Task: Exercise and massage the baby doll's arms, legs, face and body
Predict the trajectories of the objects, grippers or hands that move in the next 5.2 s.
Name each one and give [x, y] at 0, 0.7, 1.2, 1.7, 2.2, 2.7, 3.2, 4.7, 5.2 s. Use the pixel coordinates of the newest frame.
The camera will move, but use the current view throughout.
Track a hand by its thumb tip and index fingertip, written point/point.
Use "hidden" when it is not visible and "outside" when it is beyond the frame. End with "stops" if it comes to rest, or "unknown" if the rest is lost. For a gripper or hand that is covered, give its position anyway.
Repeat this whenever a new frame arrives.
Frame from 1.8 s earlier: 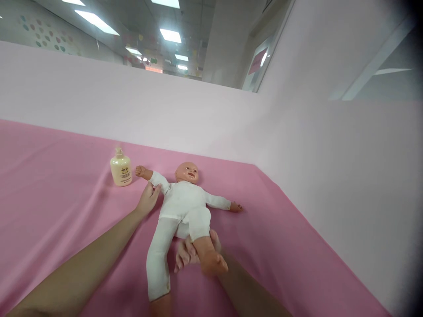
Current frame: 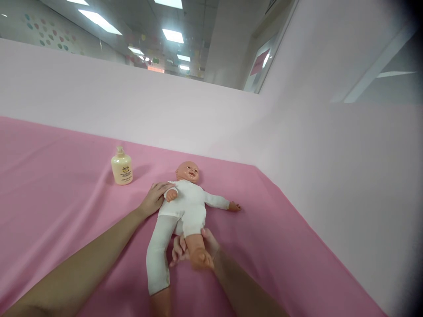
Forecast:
left hand: [165, 193]/[174, 186] [165, 188]/[166, 188] [163, 184]/[161, 182] [169, 194]/[173, 188] [170, 191]/[171, 186] [162, 181]/[161, 182] [166, 186]/[166, 185] [165, 187]/[163, 185] [166, 193]/[176, 186]
right hand: [203, 225]/[186, 250] [203, 229]/[180, 247] [197, 257]/[165, 264] [203, 214]/[188, 239] [203, 214]/[189, 241] unknown

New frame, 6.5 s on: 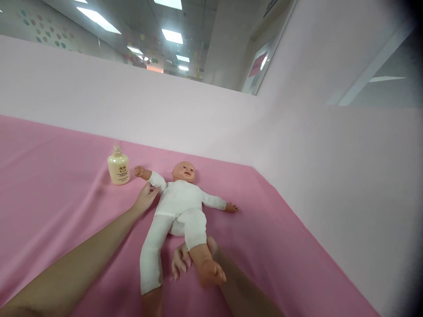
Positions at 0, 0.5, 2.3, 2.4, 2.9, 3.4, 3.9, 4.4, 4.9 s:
left hand: [160, 186]/[159, 184] [166, 193]/[169, 186] [167, 191]/[168, 185] [166, 190]/[166, 188] [161, 184]/[162, 183] [167, 191]/[169, 184] [167, 191]/[168, 190] [163, 192]/[161, 195] unknown
right hand: [197, 228]/[184, 249] [202, 206]/[190, 227] [200, 208]/[187, 231] [198, 214]/[183, 237] [187, 258]/[163, 258] [193, 225]/[173, 247] [191, 224]/[175, 245] [195, 231]/[170, 254] [194, 247]/[184, 240]

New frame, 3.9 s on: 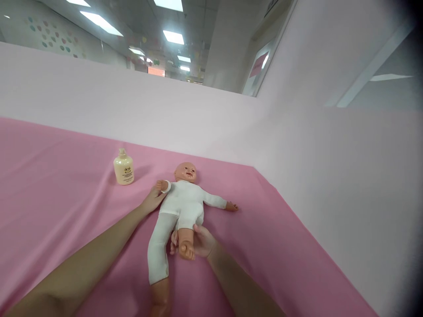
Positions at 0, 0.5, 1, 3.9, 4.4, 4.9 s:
baby doll in white bodysuit: [183, 200] [182, 202] [180, 204] [173, 212] [182, 201] [181, 207]
right hand: [192, 221]/[178, 241] [196, 228]/[173, 249] [195, 243]/[186, 237] unknown

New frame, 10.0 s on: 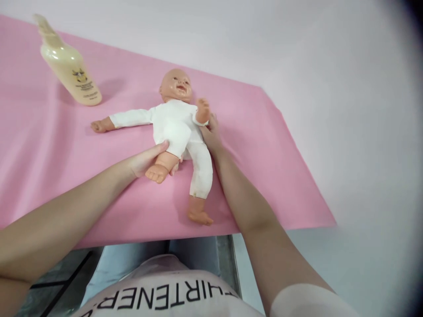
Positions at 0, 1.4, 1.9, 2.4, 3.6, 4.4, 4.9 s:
left hand: [170, 134]/[179, 162] [165, 125]/[173, 151] [156, 177]/[173, 196] [143, 119]/[157, 148] [139, 187]/[173, 193] [153, 116]/[165, 139] [145, 166]/[171, 182]

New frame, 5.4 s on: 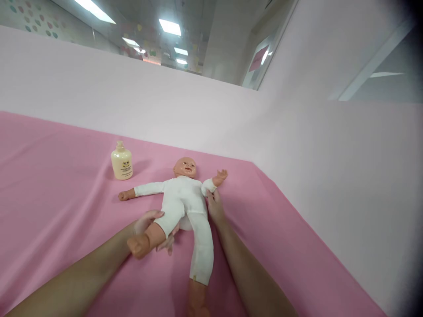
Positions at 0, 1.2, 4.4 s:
left hand: [163, 212]/[171, 236] [168, 214]/[178, 237] [171, 198]/[174, 217]

